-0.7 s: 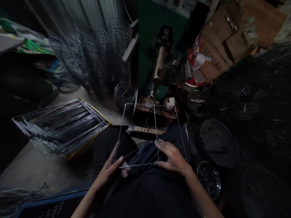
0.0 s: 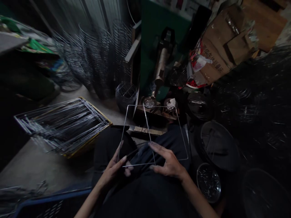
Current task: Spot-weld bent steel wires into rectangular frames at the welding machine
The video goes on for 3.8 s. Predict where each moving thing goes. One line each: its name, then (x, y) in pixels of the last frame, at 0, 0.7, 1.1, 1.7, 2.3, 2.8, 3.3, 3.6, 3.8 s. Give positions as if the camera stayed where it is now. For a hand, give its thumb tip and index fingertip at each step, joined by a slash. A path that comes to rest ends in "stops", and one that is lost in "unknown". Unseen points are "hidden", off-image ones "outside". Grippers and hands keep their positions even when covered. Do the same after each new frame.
rectangular steel wire frame: (154, 134) (155, 135) (155, 134) (154, 132) (154, 130) (153, 123) (151, 84) (150, 80) (150, 80)
straight steel cross wire: (149, 133) (155, 133) (155, 133) (156, 130) (157, 128) (156, 122) (152, 83) (151, 80) (151, 79)
left hand: (128, 156)/(122, 143) (129, 158)/(124, 144) (128, 159)/(123, 144) (127, 160)/(120, 144) (128, 157)/(122, 142) (132, 148)/(124, 133) (134, 97)/(127, 89) (133, 93)/(127, 85) (133, 93)/(126, 85)
right hand: (151, 166)/(150, 143) (150, 163)/(151, 140) (154, 167)/(152, 146) (157, 168)/(154, 146) (158, 165)/(155, 144) (156, 153)/(155, 135) (158, 102)/(159, 91) (158, 98)/(159, 90) (158, 98)/(159, 90)

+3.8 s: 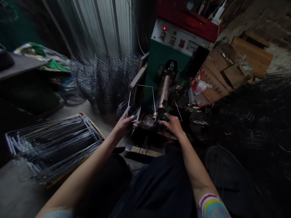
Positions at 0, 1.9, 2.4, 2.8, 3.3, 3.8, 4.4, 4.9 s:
rectangular steel wire frame: (153, 104) (152, 147) (156, 141) (160, 137) (154, 137) (151, 132) (152, 129) (152, 127)
short metal pin: hidden hidden (202, 176) (184, 160) (161, 139) (152, 134) (154, 130) (154, 127)
left hand: (135, 117)/(129, 108) (150, 147)/(148, 147) (144, 145)/(141, 149) (156, 134)/(154, 138) (139, 149)/(140, 152) (135, 149)/(136, 151) (137, 144)/(139, 146) (139, 142)/(141, 143)
right hand: (160, 122)/(161, 114) outside (200, 177)/(199, 178) (191, 179)/(189, 180) (163, 139)/(161, 142) (153, 132)/(153, 135) (155, 129)/(154, 133) (156, 127)/(155, 130)

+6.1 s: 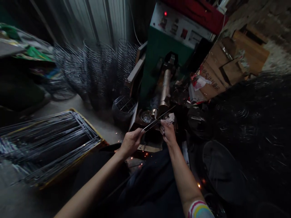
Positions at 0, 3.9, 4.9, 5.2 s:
rectangular steel wire frame: hidden (119, 169) (153, 164) (157, 164)
left hand: (143, 132)/(143, 137) outside/(86, 192) (120, 203)/(111, 176) (126, 199)/(117, 174)
right hand: (161, 120)/(161, 124) (216, 165)/(216, 164) (159, 206)/(156, 174) (155, 207)/(154, 173)

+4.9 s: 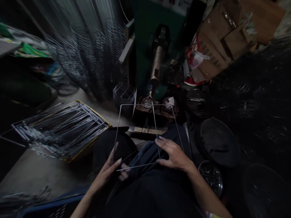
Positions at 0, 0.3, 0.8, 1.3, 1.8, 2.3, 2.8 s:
rectangular steel wire frame: (150, 134) (154, 134) (153, 135) (151, 135) (152, 133) (152, 131) (150, 109)
straight steel cross wire: (156, 131) (152, 131) (146, 133) (154, 134) (154, 131) (154, 130) (153, 108)
left hand: (125, 159)/(117, 146) (129, 157)/(122, 145) (129, 159)/(123, 145) (125, 162)/(118, 147) (126, 163)/(123, 146) (127, 160)/(121, 144) (131, 136)/(123, 121)
right hand: (157, 162)/(153, 141) (153, 162)/(151, 139) (149, 166)/(147, 143) (156, 169)/(153, 145) (158, 169)/(153, 145) (158, 165)/(153, 142) (154, 139)/(152, 122)

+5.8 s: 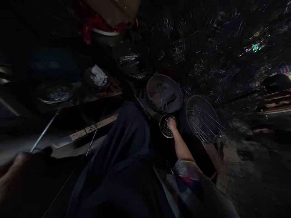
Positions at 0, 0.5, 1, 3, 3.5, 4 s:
rectangular steel wire frame: hidden hidden (63, 134) outside outside outside
right hand: (167, 121)/(167, 120) (165, 118)/(164, 116) (139, 132)/(136, 125) unknown

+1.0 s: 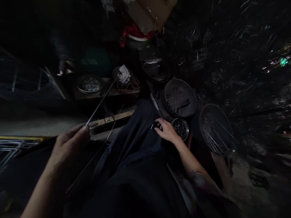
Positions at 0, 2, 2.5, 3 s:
rectangular steel wire frame: (102, 118) (43, 88) (42, 88) (40, 89)
left hand: (92, 127)/(95, 124) (32, 121)/(52, 117) (32, 120)/(52, 116) (26, 116)/(48, 112)

